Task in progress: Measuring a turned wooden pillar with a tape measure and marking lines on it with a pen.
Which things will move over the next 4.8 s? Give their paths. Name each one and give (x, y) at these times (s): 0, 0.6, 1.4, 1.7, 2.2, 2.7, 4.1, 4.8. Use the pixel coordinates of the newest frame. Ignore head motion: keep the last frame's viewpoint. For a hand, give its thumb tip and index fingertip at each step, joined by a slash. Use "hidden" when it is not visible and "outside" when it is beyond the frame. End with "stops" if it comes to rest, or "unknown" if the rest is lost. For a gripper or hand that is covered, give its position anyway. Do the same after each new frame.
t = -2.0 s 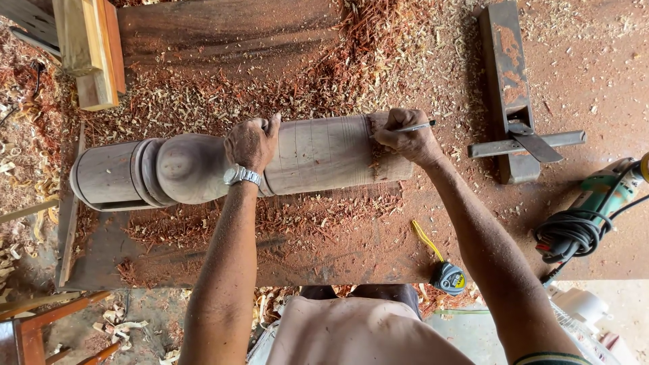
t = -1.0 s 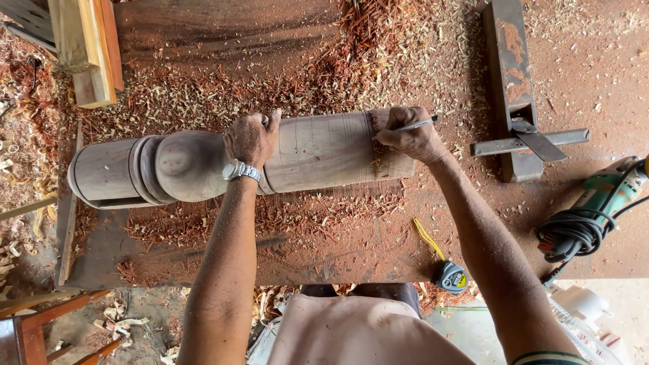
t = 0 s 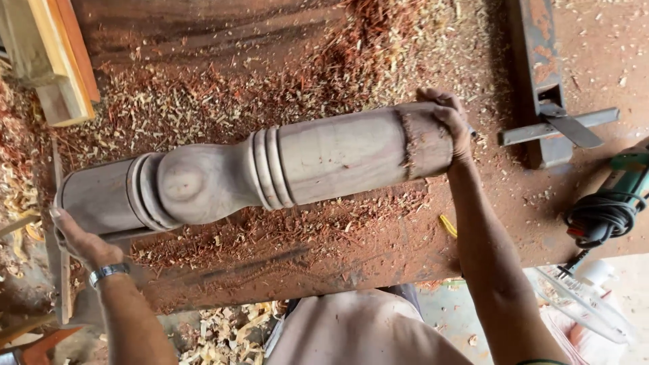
turned wooden pillar: (256, 170) (272, 228) (253, 199) stops
pen with black end: (462, 122) (465, 170) (483, 135) (429, 149) stops
left hand: (57, 211)/(53, 214) (81, 264)/(92, 260) (276, 172)/(262, 163) (275, 172)/(262, 163) stops
right hand: (438, 110)/(429, 90) (437, 159)/(426, 148) (441, 120)/(425, 124) (403, 150)/(408, 149) (404, 152)/(415, 153) (399, 158)/(411, 155) (401, 158)/(410, 158) (403, 163)/(412, 161)

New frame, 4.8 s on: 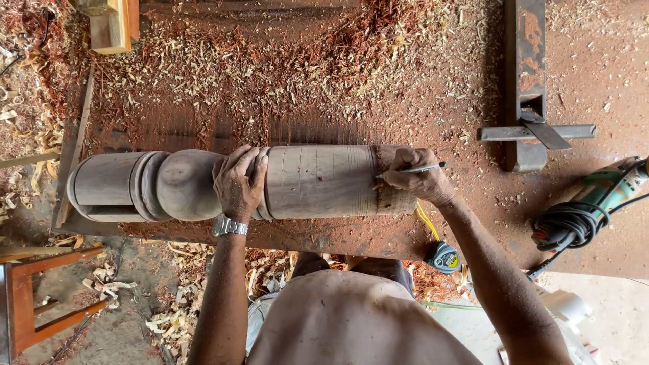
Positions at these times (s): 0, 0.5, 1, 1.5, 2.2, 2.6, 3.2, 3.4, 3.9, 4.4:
pen with black end: (414, 170) (451, 160) (448, 165) (410, 184) (412, 181) (411, 179) stops
left hand: (265, 158)/(257, 149) (263, 157)/(255, 150) (416, 302)/(424, 295) (285, 166)/(266, 150) (285, 162)/(266, 147) stops
right hand: (388, 177)/(397, 177) (412, 164)/(420, 169) (424, 150)/(431, 155) (387, 174)/(395, 179) (387, 175)/(397, 179) (389, 171)/(398, 176) stops

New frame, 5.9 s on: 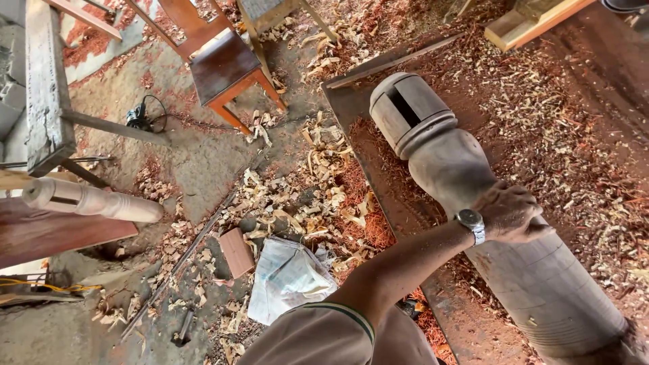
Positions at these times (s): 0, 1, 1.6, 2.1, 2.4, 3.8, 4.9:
turned wooden pillar: (487, 218) (450, 176) stops
left hand: (549, 236)/(528, 220) (508, 204)/(500, 187) (507, 202)/(499, 185) (509, 203)/(500, 185) (509, 203)/(500, 185) (510, 200)/(499, 184) (515, 198)/(495, 189)
right hand: (622, 331)/(628, 338) (559, 319)/(566, 329) (558, 318)/(563, 328) (562, 318)/(565, 328) (560, 319)/(565, 330) (562, 321)/(570, 336) (564, 319)/(571, 332)

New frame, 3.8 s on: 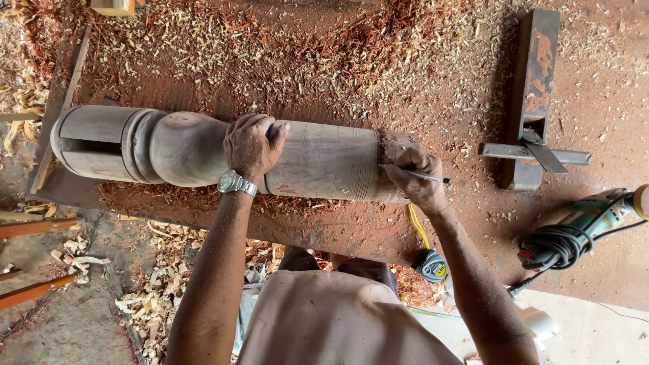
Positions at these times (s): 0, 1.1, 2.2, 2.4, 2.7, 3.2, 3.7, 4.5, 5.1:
pen with black end: (417, 174) (416, 169) (429, 166) (422, 165) (416, 161) (417, 159) (417, 156) stops
left hand: (287, 127)/(273, 122) (287, 122)/(273, 129) (286, 117)/(271, 129) (285, 104)/(270, 118) (294, 115)/(275, 116) (294, 115)/(275, 111) (294, 113)/(275, 112) stops
right hand: (392, 166)/(403, 170) (391, 164)/(401, 168) (399, 159)/(404, 165) (398, 153)/(405, 159) (391, 150)/(401, 154) (393, 152)/(405, 157) (393, 147)/(403, 153) (392, 152)/(405, 156) (395, 151)/(394, 161)

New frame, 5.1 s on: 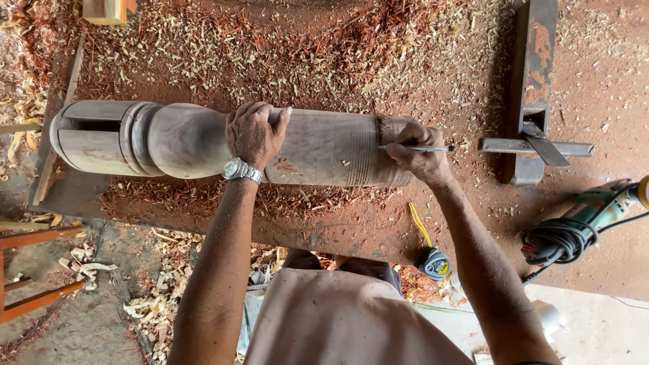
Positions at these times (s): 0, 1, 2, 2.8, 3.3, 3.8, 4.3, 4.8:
turned wooden pillar: (233, 144) (233, 142) (234, 139) (233, 139) (233, 139) (229, 133) stops
pen with black end: (419, 148) (416, 150) (417, 148) (417, 149) (416, 148) (412, 133) stops
left hand: (290, 109)/(273, 117) (290, 102)/(271, 116) (290, 100)/(270, 113) (290, 99)/(271, 116) (290, 96)/(272, 113) (297, 103)/(277, 102) (298, 101)/(278, 97) (299, 101)/(277, 95)
right hand: (392, 146)/(393, 156) (390, 143)/(401, 150) (390, 142)/(402, 148) (389, 144)/(403, 150) (393, 140)/(405, 146) (389, 120)/(397, 126) stops

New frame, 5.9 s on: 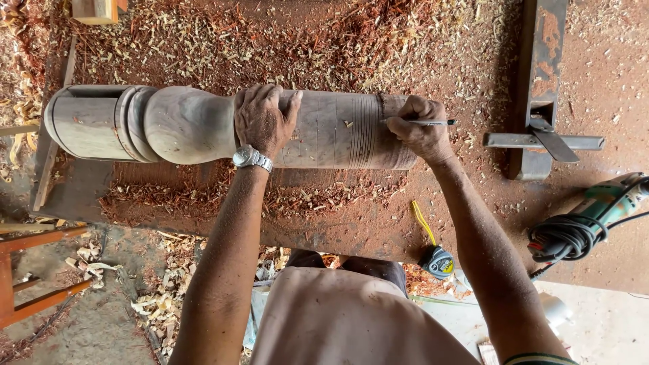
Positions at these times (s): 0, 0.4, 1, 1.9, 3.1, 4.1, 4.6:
right hand: (393, 123)/(403, 127) (394, 120)/(404, 123) (402, 122)/(411, 127) (394, 117)/(405, 121) (392, 119)/(405, 123) (393, 107)/(403, 117) (395, 107)/(406, 114)

